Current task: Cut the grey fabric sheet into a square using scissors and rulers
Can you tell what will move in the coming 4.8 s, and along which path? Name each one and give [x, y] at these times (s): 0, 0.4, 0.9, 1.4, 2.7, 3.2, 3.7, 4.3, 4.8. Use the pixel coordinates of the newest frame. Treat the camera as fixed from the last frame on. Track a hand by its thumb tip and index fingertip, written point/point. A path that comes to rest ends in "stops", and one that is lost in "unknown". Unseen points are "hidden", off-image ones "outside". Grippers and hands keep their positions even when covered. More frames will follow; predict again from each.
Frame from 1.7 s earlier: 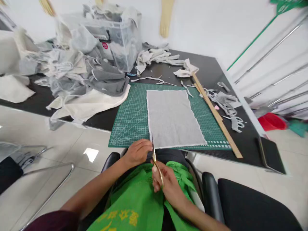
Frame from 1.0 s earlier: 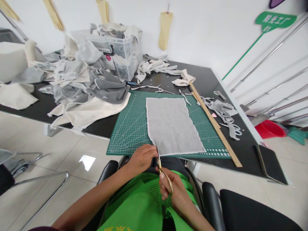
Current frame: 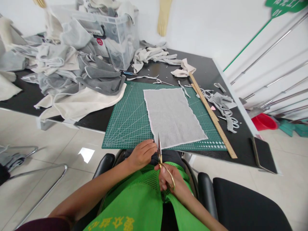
right hand: [161, 167]/[155, 173] [159, 168]/[155, 173] [154, 174]/[154, 171] [157, 170]/[155, 175] [158, 166]/[158, 175] [156, 169]/[153, 174] [157, 170]/[158, 182] [158, 167]/[158, 178] [156, 166]/[156, 175]

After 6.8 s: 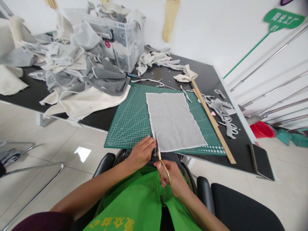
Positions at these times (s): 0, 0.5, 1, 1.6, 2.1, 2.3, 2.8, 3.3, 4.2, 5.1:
right hand: [158, 163]/[159, 174] [157, 165]/[160, 176] [156, 173]/[156, 170] [163, 170]/[160, 165] [167, 170]/[159, 167] [165, 169]/[158, 164] [162, 164]/[157, 162] [161, 162]/[157, 164] [159, 165]/[156, 168] [159, 158]/[159, 167]

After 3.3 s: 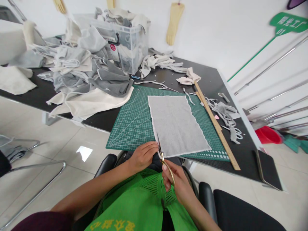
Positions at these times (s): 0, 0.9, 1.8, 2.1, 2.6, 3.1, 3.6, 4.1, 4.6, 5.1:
left hand: [152, 152]/[161, 149] [151, 151]/[160, 149] [152, 152]/[160, 150] [152, 152]/[160, 150] [154, 152]/[160, 150] [154, 152]/[159, 151] [154, 153]/[159, 151] [154, 153]/[158, 152] [157, 152]/[158, 143] [155, 149]/[160, 147]
right hand: [163, 165]/[158, 167] [161, 168]/[157, 171] [161, 161]/[161, 170] [160, 162]/[159, 171] [162, 162]/[163, 174] [163, 163]/[163, 173] [164, 163]/[160, 169] [163, 165]/[161, 173] [162, 168]/[161, 175] [162, 169]/[160, 176]

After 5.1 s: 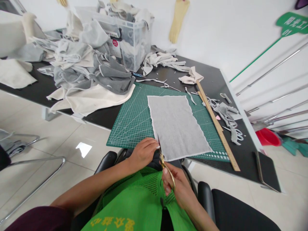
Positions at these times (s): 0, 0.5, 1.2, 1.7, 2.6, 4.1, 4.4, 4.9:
left hand: [156, 147]/[161, 146] [155, 150]/[163, 146] [153, 150]/[161, 148] [152, 150]/[161, 148] [152, 150]/[161, 149] [153, 154]/[160, 151] stops
right hand: [163, 168]/[161, 175] [163, 169]/[159, 171] [163, 165]/[158, 164] [161, 164]/[158, 162] [163, 164]/[159, 161] [163, 169]/[160, 173] [161, 170]/[160, 176] [161, 162]/[160, 168]

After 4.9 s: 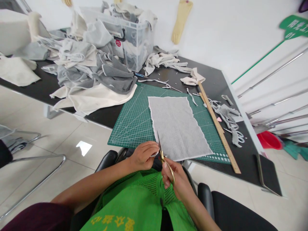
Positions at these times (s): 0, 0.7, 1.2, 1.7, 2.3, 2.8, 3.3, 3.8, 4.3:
gold-handled scissors: [162, 155] [162, 157] [161, 153] [161, 155] [161, 152] [161, 153] [162, 162] [165, 163] [166, 161]
left hand: [154, 153]/[161, 152] [155, 155]/[161, 153] [154, 156]/[161, 153] [154, 156]/[161, 154] [155, 157]/[161, 156] [155, 157]/[160, 156] [155, 152]/[157, 151] [160, 154]/[160, 144] [159, 152]/[162, 145]
right hand: [162, 162]/[160, 168] [160, 167]/[160, 171] [162, 159]/[162, 169] [159, 165]/[160, 170] [162, 157]/[162, 168] [160, 159]/[159, 167] [159, 174]/[162, 178] [165, 176]/[161, 164] [173, 173]/[166, 165]

